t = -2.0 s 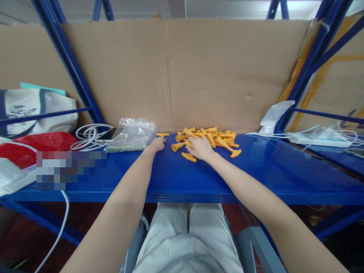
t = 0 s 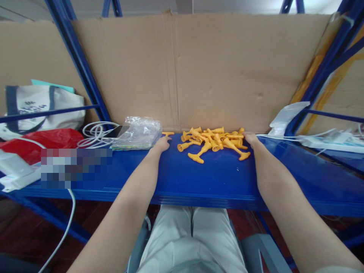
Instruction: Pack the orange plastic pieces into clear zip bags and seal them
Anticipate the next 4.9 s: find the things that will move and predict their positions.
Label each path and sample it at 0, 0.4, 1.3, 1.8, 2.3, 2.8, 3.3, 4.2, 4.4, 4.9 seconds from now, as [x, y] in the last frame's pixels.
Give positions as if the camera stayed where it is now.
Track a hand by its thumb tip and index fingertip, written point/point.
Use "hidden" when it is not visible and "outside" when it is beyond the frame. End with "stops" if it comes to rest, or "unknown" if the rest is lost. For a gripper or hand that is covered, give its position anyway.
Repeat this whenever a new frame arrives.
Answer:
orange T-handle corkscrew: hidden hidden [248, 139] [252, 133] [238, 120] [213, 127] [194, 126] [195, 132] [196, 134] [198, 137]
small orange plastic cap: hidden hidden hidden hidden [230, 131] [220, 129] [207, 125] [208, 133] [209, 134] [206, 137]
left hand: [166, 143]/[172, 139] [166, 143]/[172, 139] [165, 143]/[170, 139] [165, 143]/[170, 139] [167, 139]/[171, 138] [205, 136]/[204, 131] [195, 130]/[199, 127] [195, 136]/[197, 135] [195, 137]/[198, 135] [196, 140]/[199, 141]
right hand: [242, 133]/[239, 134] [243, 133]/[240, 134] [250, 132]/[253, 132] [258, 124]/[258, 123] [237, 109]/[236, 107] [207, 126]/[205, 117] [203, 127]/[202, 119] [207, 135]/[203, 131] [205, 137]/[204, 133] [206, 140]/[203, 138]

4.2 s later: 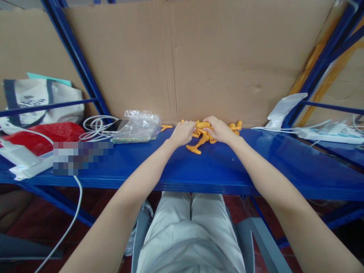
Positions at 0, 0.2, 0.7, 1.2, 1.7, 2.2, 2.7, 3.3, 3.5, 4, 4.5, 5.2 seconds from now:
orange T-handle corkscrew: [193, 124] [194, 126] [196, 130] [196, 129] [197, 130] [197, 131] [196, 131] [196, 131] [194, 131] [187, 129] [179, 123] [178, 124]
small orange plastic cap: [206, 125] [206, 126] [204, 130] [203, 129] [203, 130] [203, 131] [204, 131] [204, 131] [203, 131] [211, 123] [248, 125] [246, 129]
left hand: [193, 128]/[195, 128] [193, 129]/[195, 128] [194, 133]/[197, 133] [195, 132]/[197, 131] [196, 133]/[196, 133] [195, 132]/[195, 133] [196, 132]/[197, 132] [196, 132]/[197, 132] [195, 132]/[196, 131] [193, 128]/[192, 128] [182, 123]/[183, 123] [180, 124]/[183, 123]
right hand: [204, 128]/[201, 124] [203, 129]/[202, 126] [203, 132]/[201, 130] [202, 132]/[199, 130] [203, 133]/[200, 130] [202, 133]/[200, 131] [202, 133]/[200, 128] [204, 133]/[200, 128] [202, 133]/[199, 129] [213, 126]/[208, 121] [244, 127]/[246, 124] [245, 135]/[242, 133]

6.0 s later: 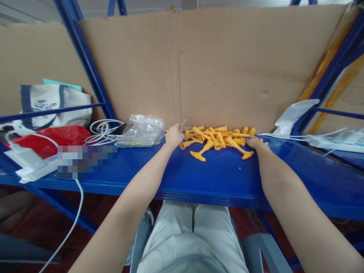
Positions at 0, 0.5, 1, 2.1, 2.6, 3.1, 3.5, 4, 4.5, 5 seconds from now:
orange T-handle corkscrew with cap: hidden hidden hidden [241, 135] [238, 134] [225, 128] [212, 123] [200, 122] [202, 121] [206, 127]
left hand: [180, 130]/[181, 128] [173, 127]/[174, 126] [171, 130]/[173, 128] [173, 138]/[177, 132] [177, 126]/[179, 124] [183, 130]/[187, 125] [204, 132]/[205, 134] [205, 126]/[205, 136] [203, 132]/[204, 134] [198, 135]/[198, 134]
right hand: [244, 136]/[245, 133] [243, 136]/[244, 135] [241, 137]/[243, 136] [249, 134]/[246, 133] [240, 130]/[240, 134] unknown

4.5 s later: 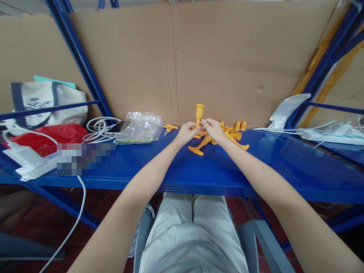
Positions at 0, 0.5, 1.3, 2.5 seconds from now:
orange T-handle corkscrew with cap: [199, 117] [203, 123] [193, 123] [196, 124]
left hand: [200, 127]/[201, 130] [195, 130]/[196, 130] [185, 124]/[189, 115] [191, 128]/[189, 125]
right hand: [198, 119]/[200, 125] [200, 115]/[208, 121] [199, 127]/[202, 125] [209, 126]/[202, 120]

